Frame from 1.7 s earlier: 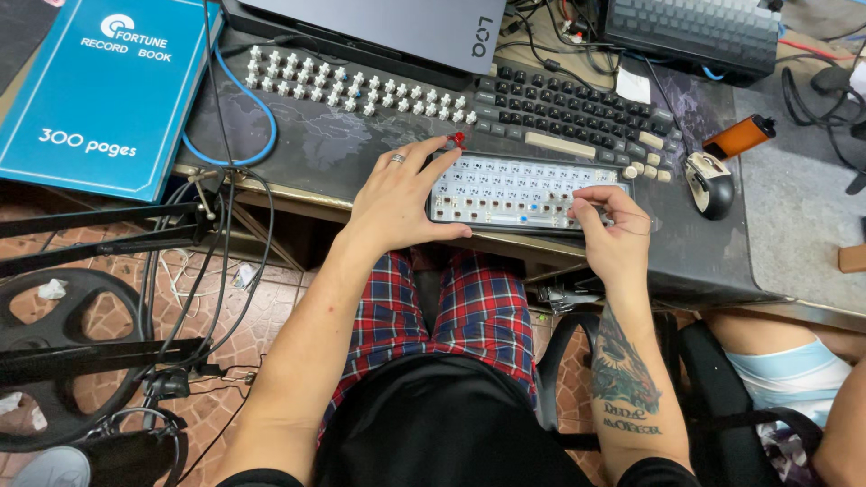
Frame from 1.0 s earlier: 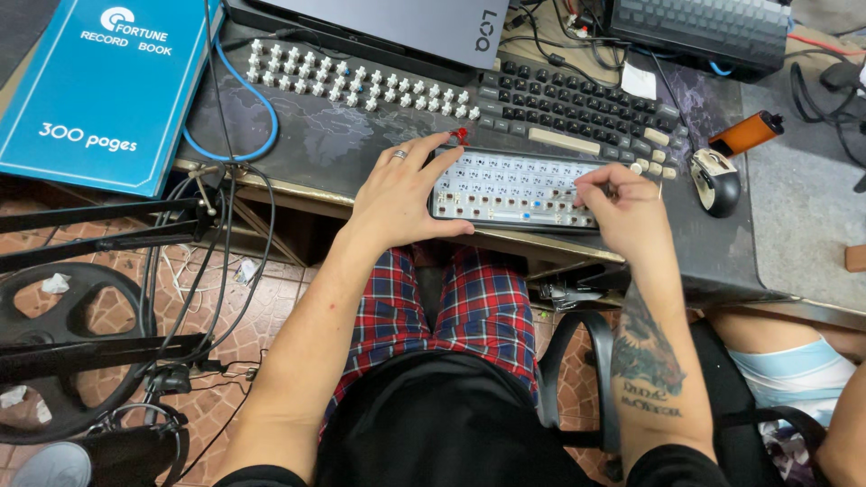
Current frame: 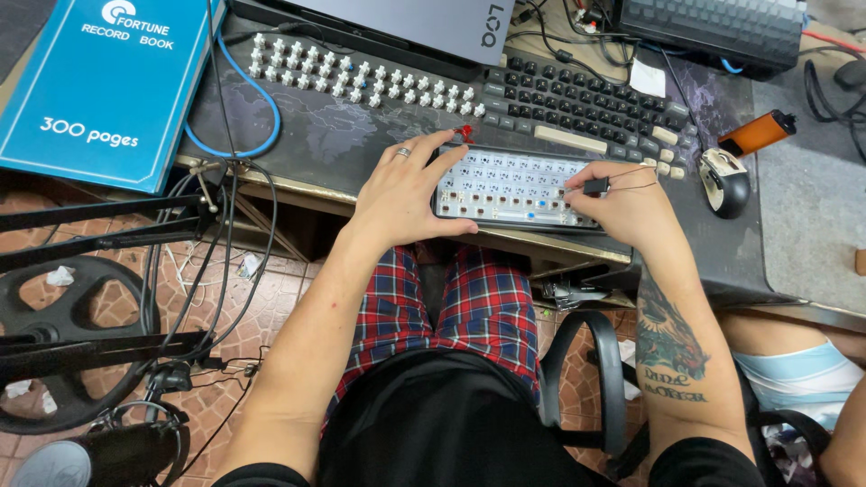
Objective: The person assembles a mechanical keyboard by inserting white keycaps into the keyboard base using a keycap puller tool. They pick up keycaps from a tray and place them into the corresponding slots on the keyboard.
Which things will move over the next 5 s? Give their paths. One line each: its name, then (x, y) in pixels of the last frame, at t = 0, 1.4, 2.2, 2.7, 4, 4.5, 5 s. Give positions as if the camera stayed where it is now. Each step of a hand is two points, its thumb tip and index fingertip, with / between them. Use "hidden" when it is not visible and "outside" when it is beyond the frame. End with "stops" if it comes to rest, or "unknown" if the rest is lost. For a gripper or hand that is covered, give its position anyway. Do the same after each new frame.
right hand: (570, 199)/(570, 189) (557, 202)/(564, 192) stops

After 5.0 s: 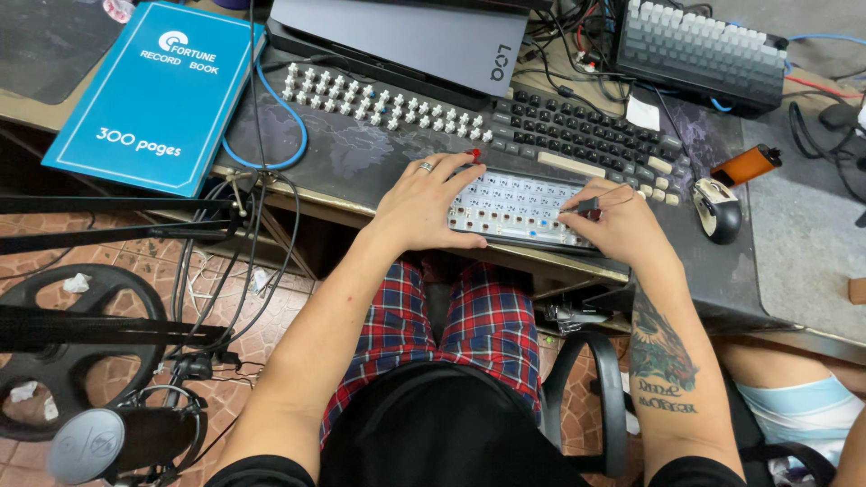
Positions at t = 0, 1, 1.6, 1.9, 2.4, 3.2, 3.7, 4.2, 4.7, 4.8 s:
black-handled wire keycap and switch puller: (587, 206) (546, 212) (559, 224) (561, 226) (562, 229) (561, 230) (598, 222) (644, 238) (632, 235) (630, 234)
small white keyboard switch: (559, 214) (499, 205) (419, 135) (417, 131) (417, 128) (415, 129) (419, 129) stops
left hand: (479, 246)/(478, 168) (488, 219)/(489, 202) (416, 141)/(416, 132) (411, 138)/(412, 128) (412, 137)/(414, 119) (409, 136)/(413, 125) (432, 140)/(431, 116) (569, 262)/(562, 177) stops
right hand: (562, 221)/(566, 212) (516, 214)/(511, 200) (533, 218)/(525, 215) (536, 221)/(528, 220) (535, 225)/(528, 223) (534, 227)/(527, 225) (573, 225)/(574, 207) (616, 239)/(622, 222) (609, 236)/(613, 224) (608, 235)/(612, 223)

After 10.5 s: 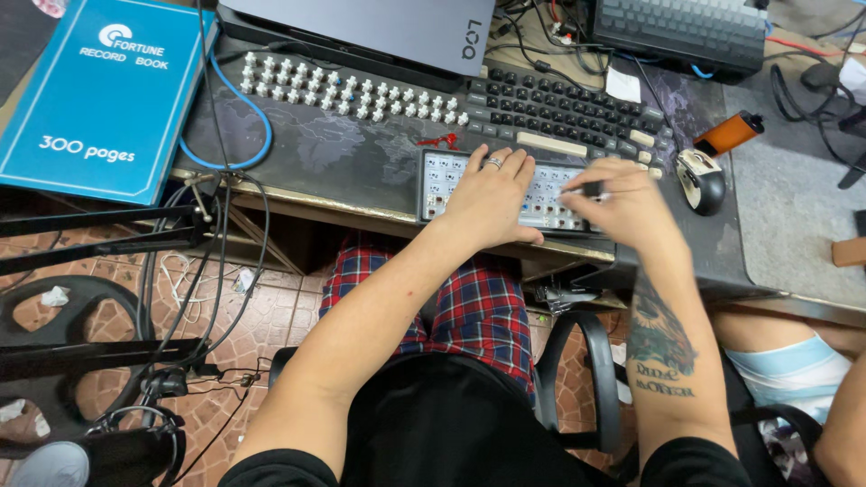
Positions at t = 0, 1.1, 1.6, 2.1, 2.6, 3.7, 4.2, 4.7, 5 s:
black-handled wire keycap and switch puller: (593, 189) (558, 187) (547, 184) (550, 182) (559, 174) (549, 192) stops
small white keyboard switch: (559, 198) (508, 182) (497, 184) (472, 180) (466, 190) (393, 117) stops
left hand: (535, 244)/(525, 158) (504, 208)/(504, 170) (494, 200)/(493, 175) (479, 184)/(478, 175) (468, 196)/(470, 182) (384, 123)/(387, 121) (379, 127)/(383, 118) (380, 130)/(385, 112) (383, 130)/(386, 108)
right hand: (571, 198)/(578, 189) (535, 179)/(531, 177) (522, 178)/(519, 178) (522, 170)/(519, 170) (533, 159)/(531, 156) (522, 184)/(520, 179) stops

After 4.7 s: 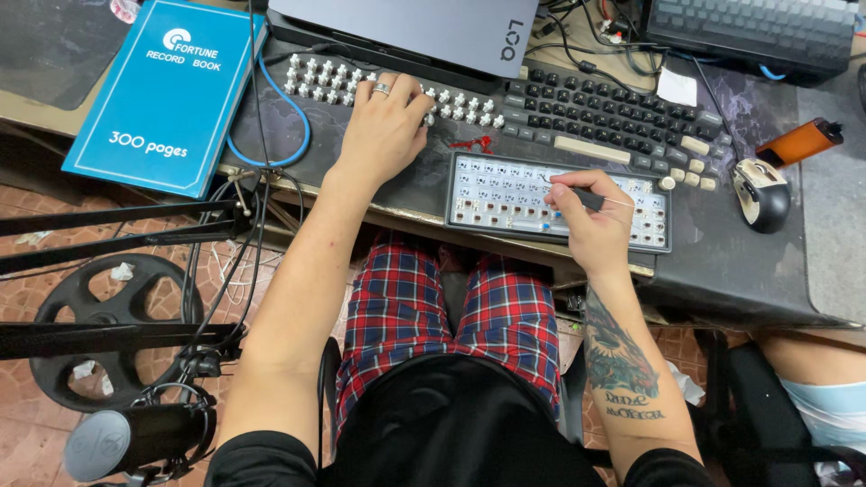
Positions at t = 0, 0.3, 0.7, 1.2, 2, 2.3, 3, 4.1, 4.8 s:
black-handled wire keycap and switch puller: (587, 199) (585, 198) (595, 210) (531, 293) (675, 227) (687, 223) (661, 193) (646, 192) (643, 193)
left hand: (419, 128)/(424, 111) (421, 128)/(425, 107) (514, 225)/(508, 206) (549, 205)/(553, 170) (600, 246)/(597, 168) (599, 244)/(589, 159) (600, 243)/(603, 180) (599, 245)/(590, 158) (598, 246)/(591, 158)
right hand: (557, 188)/(556, 183) (554, 189)/(554, 184) (569, 195)/(566, 189) (507, 255)/(504, 242) (639, 213)/(639, 203) (647, 208)/(652, 202) (637, 193)/(636, 190) (618, 206)/(623, 195) (616, 207)/(621, 196)

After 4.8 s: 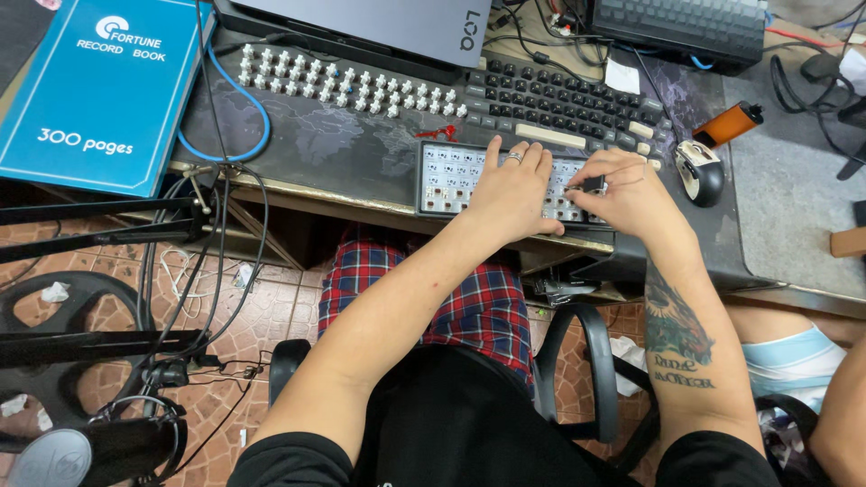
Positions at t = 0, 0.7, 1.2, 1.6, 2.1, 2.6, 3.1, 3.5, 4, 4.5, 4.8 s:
black-handled wire keycap and switch puller: (593, 184) (593, 178) (593, 181) (597, 183) (593, 180) (593, 179) (594, 180) (600, 181) (636, 189) (558, 202) (552, 192)
small white keyboard switch: (564, 192) (564, 192) (564, 192) (564, 192) (564, 192) (564, 192) (564, 192) (568, 188) (577, 185) (506, 197) (489, 165)
left hand: (555, 236)/(543, 152) (556, 235)/(543, 152) (556, 236)/(543, 151) (556, 235)/(542, 150) (556, 235)/(543, 150) (555, 235)/(543, 151) (554, 236)/(541, 152) (555, 237)/(542, 152) (566, 210)/(563, 163) (509, 208)/(508, 190) (485, 171)/(483, 153)
right hand: (570, 198)/(574, 187) (570, 198)/(575, 186) (569, 198)/(576, 186) (570, 197)/(576, 186) (569, 197)/(574, 186) (569, 197)/(574, 185) (568, 198)/(574, 186) (580, 191)/(586, 181) (590, 192)/(596, 180) (530, 200)/(523, 192) (527, 183)/(520, 182)

